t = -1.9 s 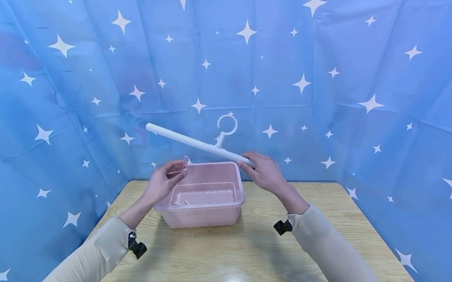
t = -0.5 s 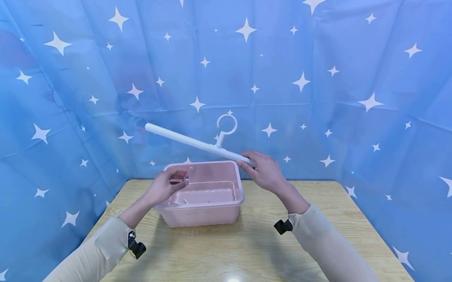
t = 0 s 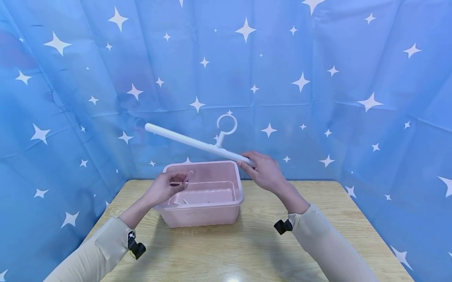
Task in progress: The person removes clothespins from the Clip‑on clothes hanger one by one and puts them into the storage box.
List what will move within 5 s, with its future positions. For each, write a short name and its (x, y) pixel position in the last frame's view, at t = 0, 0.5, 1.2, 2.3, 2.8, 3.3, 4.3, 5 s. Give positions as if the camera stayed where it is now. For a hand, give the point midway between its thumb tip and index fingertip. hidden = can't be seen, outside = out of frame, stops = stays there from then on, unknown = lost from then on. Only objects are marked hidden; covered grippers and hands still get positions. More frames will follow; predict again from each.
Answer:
white plastic clothes hanger: (217, 150) (216, 150) (216, 150) (216, 151) (217, 151) (216, 152) (217, 163) (220, 173)
left hand: (194, 181) (193, 180) (194, 174) (190, 164) (187, 158) (186, 154) (188, 159) (191, 172)
right hand: (244, 161) (243, 161) (243, 161) (243, 163) (243, 163) (243, 163) (246, 171) (250, 182)

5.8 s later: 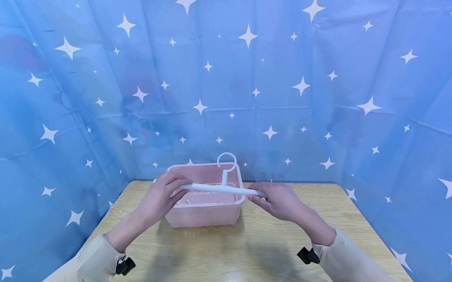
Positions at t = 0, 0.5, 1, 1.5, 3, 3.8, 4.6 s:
white plastic clothes hanger: (224, 188) (225, 201) (224, 216) (224, 231) (225, 257) (226, 267) (227, 271)
left hand: (195, 189) (196, 203) (196, 220) (195, 235) (197, 261) (199, 272) (201, 275)
right hand: (253, 197) (256, 208) (256, 222) (257, 238) (257, 263) (257, 272) (258, 274)

